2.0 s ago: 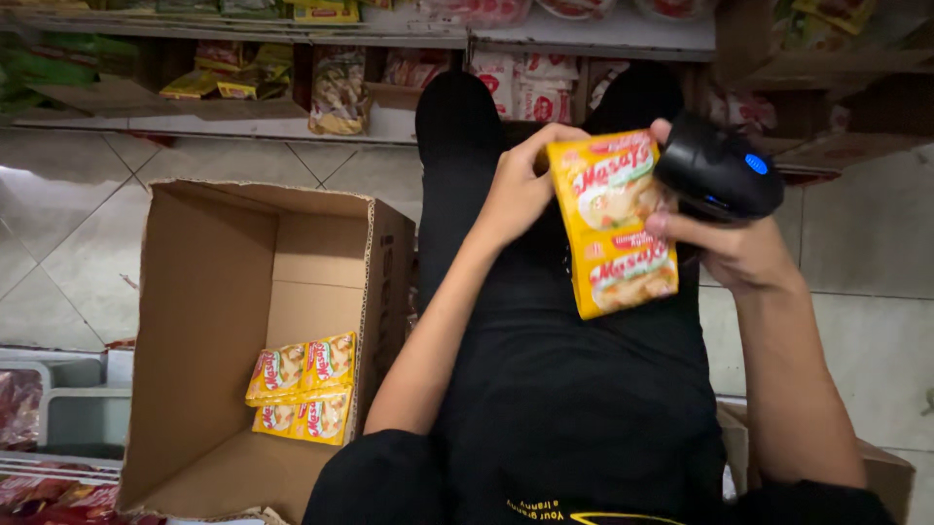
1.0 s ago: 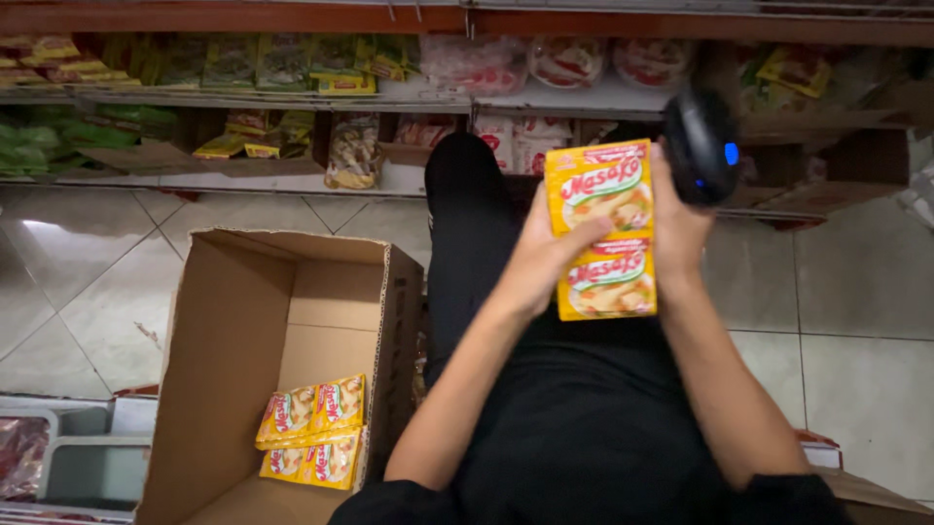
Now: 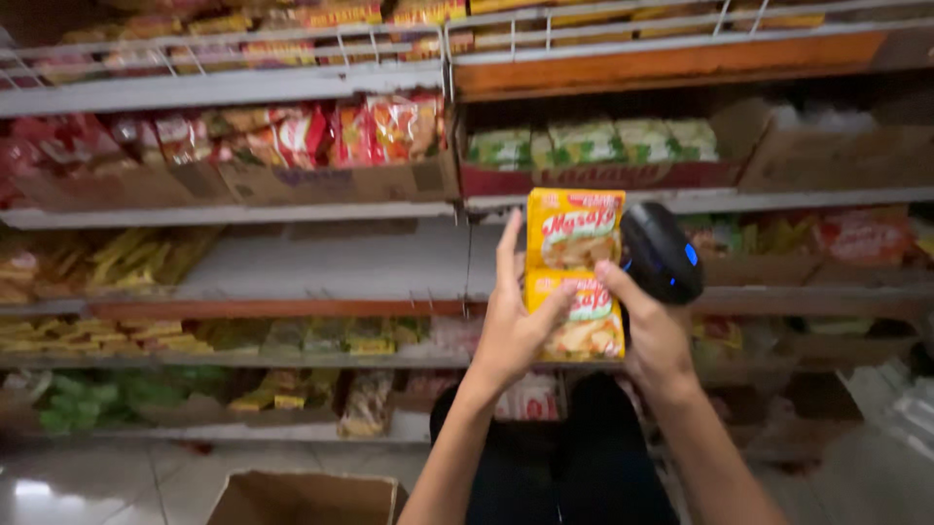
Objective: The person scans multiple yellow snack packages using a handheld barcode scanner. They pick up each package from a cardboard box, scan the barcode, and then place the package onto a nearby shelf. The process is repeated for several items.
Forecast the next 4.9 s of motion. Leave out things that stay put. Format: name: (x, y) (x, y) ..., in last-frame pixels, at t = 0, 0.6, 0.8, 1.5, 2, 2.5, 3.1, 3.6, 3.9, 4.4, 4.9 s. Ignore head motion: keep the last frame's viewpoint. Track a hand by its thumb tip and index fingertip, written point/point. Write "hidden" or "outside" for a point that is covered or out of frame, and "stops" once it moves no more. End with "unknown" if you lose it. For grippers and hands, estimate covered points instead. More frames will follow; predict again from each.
black handheld barcode scanner: (661, 254) outside outside outside outside outside outside (758, 119) (613, 222) (431, 468) (461, 466)
yellow Masako sachet strip: (575, 273) outside outside outside outside outside outside outside hidden hidden hidden
left hand: (570, 288)/(527, 218) outside outside outside outside outside outside (673, 145)/(711, 71) (530, 313)/(538, 284) (359, 493)/(347, 482) outside
right hand: (599, 269)/(611, 227) outside outside outside outside outside outside (712, 141)/(722, 112) (592, 259)/(588, 219) (450, 506)/(423, 473) (487, 501)/(456, 470)

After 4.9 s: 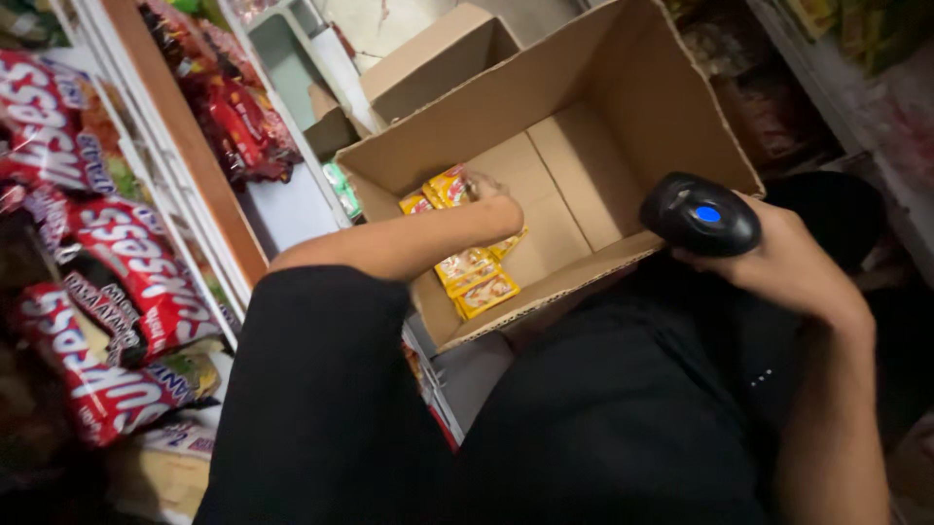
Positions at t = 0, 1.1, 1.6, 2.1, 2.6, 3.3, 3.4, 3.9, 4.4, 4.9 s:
black handheld barcode scanner: (700, 217) (830, 211) (857, 204) (887, 326) (806, 393) outside outside outside (836, 352) (814, 352)
yellow Masako sachet strip: (450, 197) (707, 132) (842, 181) (863, 341) (821, 268) (800, 297) (807, 295) (812, 286) (774, 291) (756, 294)
left hand: (496, 235)/(521, 205) (660, 144)/(699, 144) (793, 258)/(842, 168) (839, 384)/(927, 328) (822, 209)/(800, 252) (790, 313)/(814, 232) (792, 310)/(813, 194) (788, 294)/(815, 262) (780, 287)/(770, 279) (752, 291)/(745, 285)
right hand: (683, 264)/(689, 214) (758, 238)/(781, 195) (797, 218)/(789, 188) (909, 361)/(862, 327) (744, 382)/(747, 375) (839, 328)/(876, 327) (836, 329)/(874, 327) (856, 325)/(890, 325) (823, 388)/(849, 350) (804, 393)/(832, 354)

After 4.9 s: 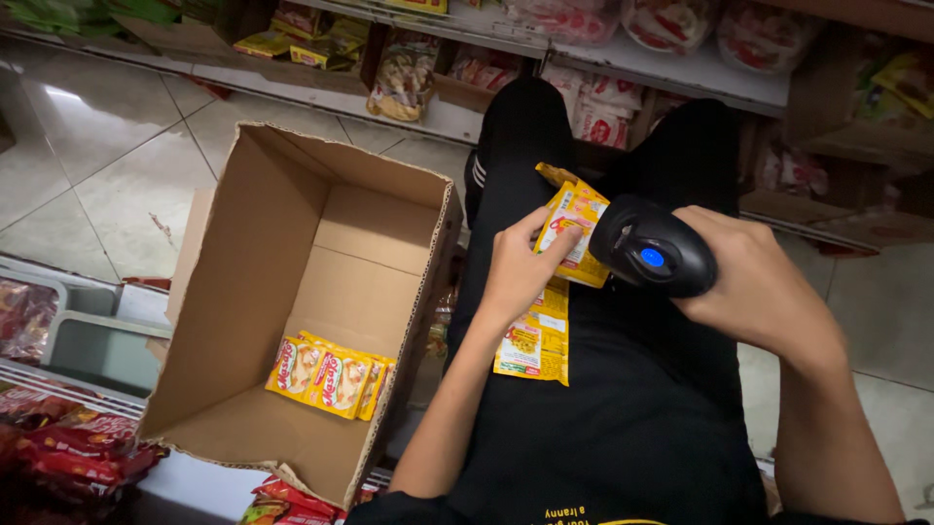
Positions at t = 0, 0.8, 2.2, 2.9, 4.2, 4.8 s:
black handheld barcode scanner: (652, 248) (733, 164) (766, 109) (787, 147) (712, 228) outside
yellow Masako sachet strip: (566, 251) (594, 213) (584, 160) (614, 226) (627, 198) (713, 198)
left hand: (578, 230)/(575, 224) (586, 236)/(575, 212) (579, 206)/(544, 114) (616, 208)/(610, 172) (616, 209)/(617, 127) (712, 176)/(727, 124)
right hand: (674, 287)/(664, 240) (679, 208)/(673, 173) (706, 185)/(653, 119) (714, 207)/(720, 169) (668, 275)/(669, 244) (841, 176)/(848, 103)

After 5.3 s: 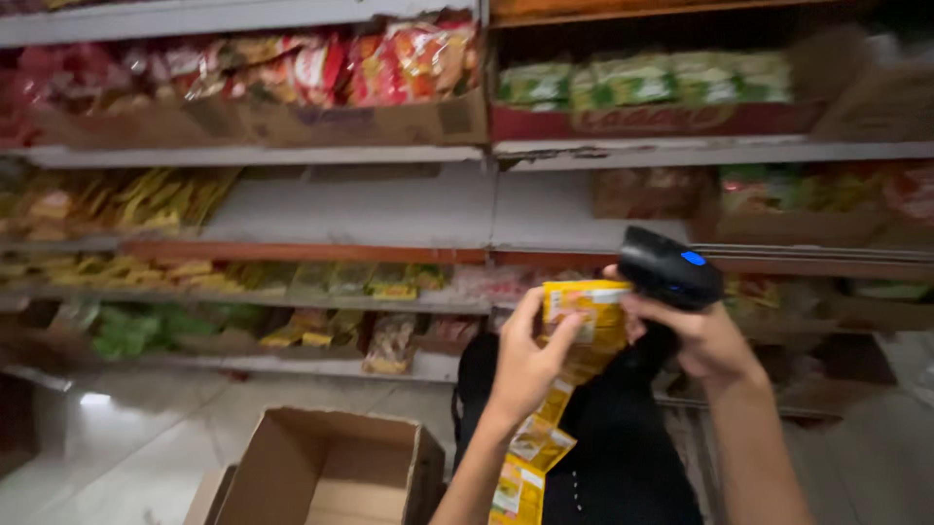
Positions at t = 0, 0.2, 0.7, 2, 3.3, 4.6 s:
black handheld barcode scanner: (668, 271) (657, 275) (668, 313) (701, 258) (690, 323) (686, 344)
yellow Masako sachet strip: (582, 332) (589, 331) (585, 309) (605, 304) (601, 313) (599, 317)
left hand: (580, 311)/(572, 292) (579, 312)/(576, 290) (583, 299)/(570, 265) (599, 321)/(575, 258) (577, 287)/(582, 274) (592, 296)/(585, 275)
right hand: (627, 306)/(614, 273) (628, 313)/(628, 295) (668, 359)/(678, 303) (678, 294)/(661, 281) (707, 366)/(691, 314) (711, 380)/(693, 323)

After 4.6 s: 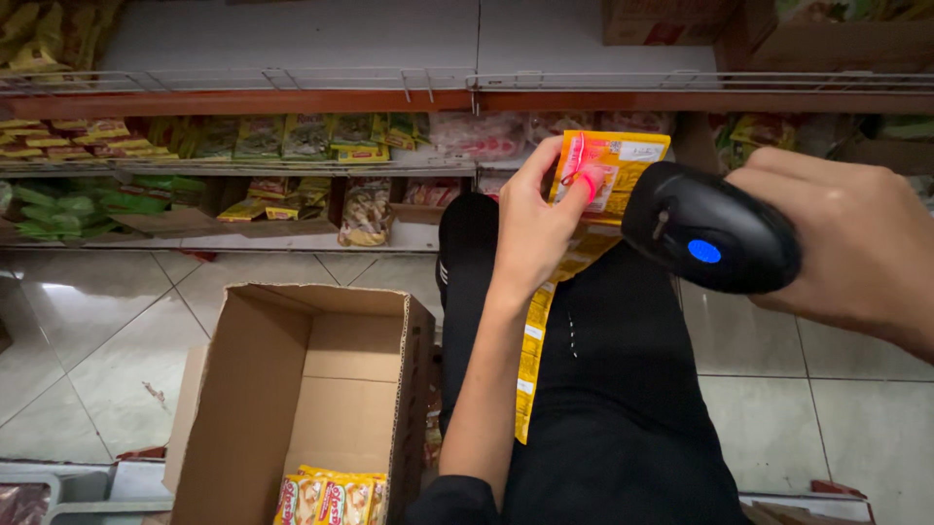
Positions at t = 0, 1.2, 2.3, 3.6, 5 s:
black handheld barcode scanner: (711, 229) (780, 123) (736, 216) (715, 172) (768, 121)
yellow Masako sachet strip: (604, 197) (627, 196) (608, 201) (601, 171) (614, 180)
left hand: (598, 171)/(589, 143) (620, 194)/(618, 166) (570, 158)/(590, 139) (593, 162)/(584, 127) (605, 185)/(597, 122)
right hand: (735, 271)/(726, 203) (719, 174)/(708, 145) (721, 270)/(711, 205) (720, 219)/(725, 154) (708, 184)/(698, 140)

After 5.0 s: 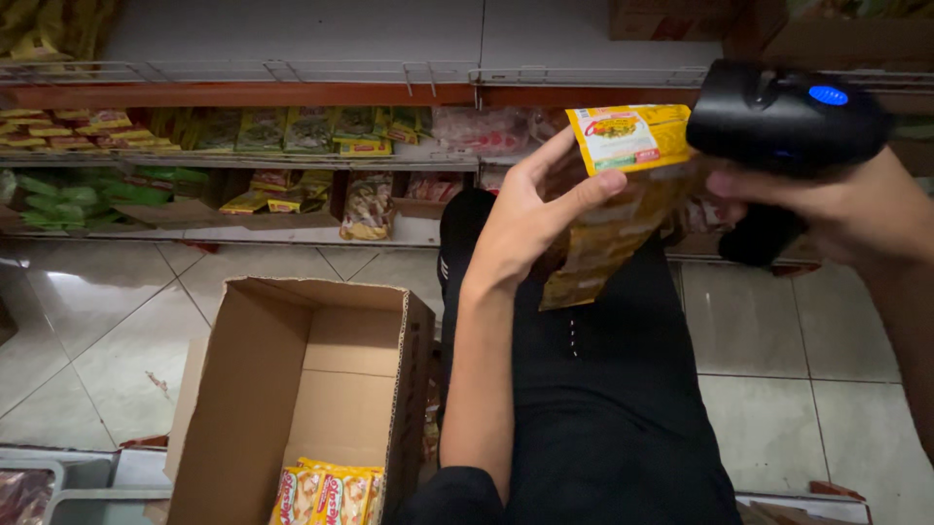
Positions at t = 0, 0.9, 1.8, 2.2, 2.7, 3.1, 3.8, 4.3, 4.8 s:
black handheld barcode scanner: (785, 124) (729, 183) (744, 191) (742, 180) (753, 127) (762, 116) (745, 186) (740, 226) (727, 227)
yellow Masako sachet strip: (625, 182) (608, 196) (609, 193) (610, 184) (609, 188) (619, 191) (621, 188) (608, 191) (598, 180)
left hand: (616, 187)/(608, 123) (594, 170)/(606, 159) (599, 171)/(602, 154) (601, 171)/(606, 147) (599, 178)/(606, 139) (607, 179)/(608, 162) (605, 178)/(599, 151) (596, 183)/(590, 146) (566, 148)/(579, 139)
right hand: (721, 187)/(712, 143) (752, 246)/(739, 175) (766, 266)/(742, 181) (749, 241)/(727, 164) (704, 193)/(679, 166) (704, 177)/(672, 153) (769, 249)/(760, 168) (763, 278)/(744, 196) (704, 288)/(672, 161)

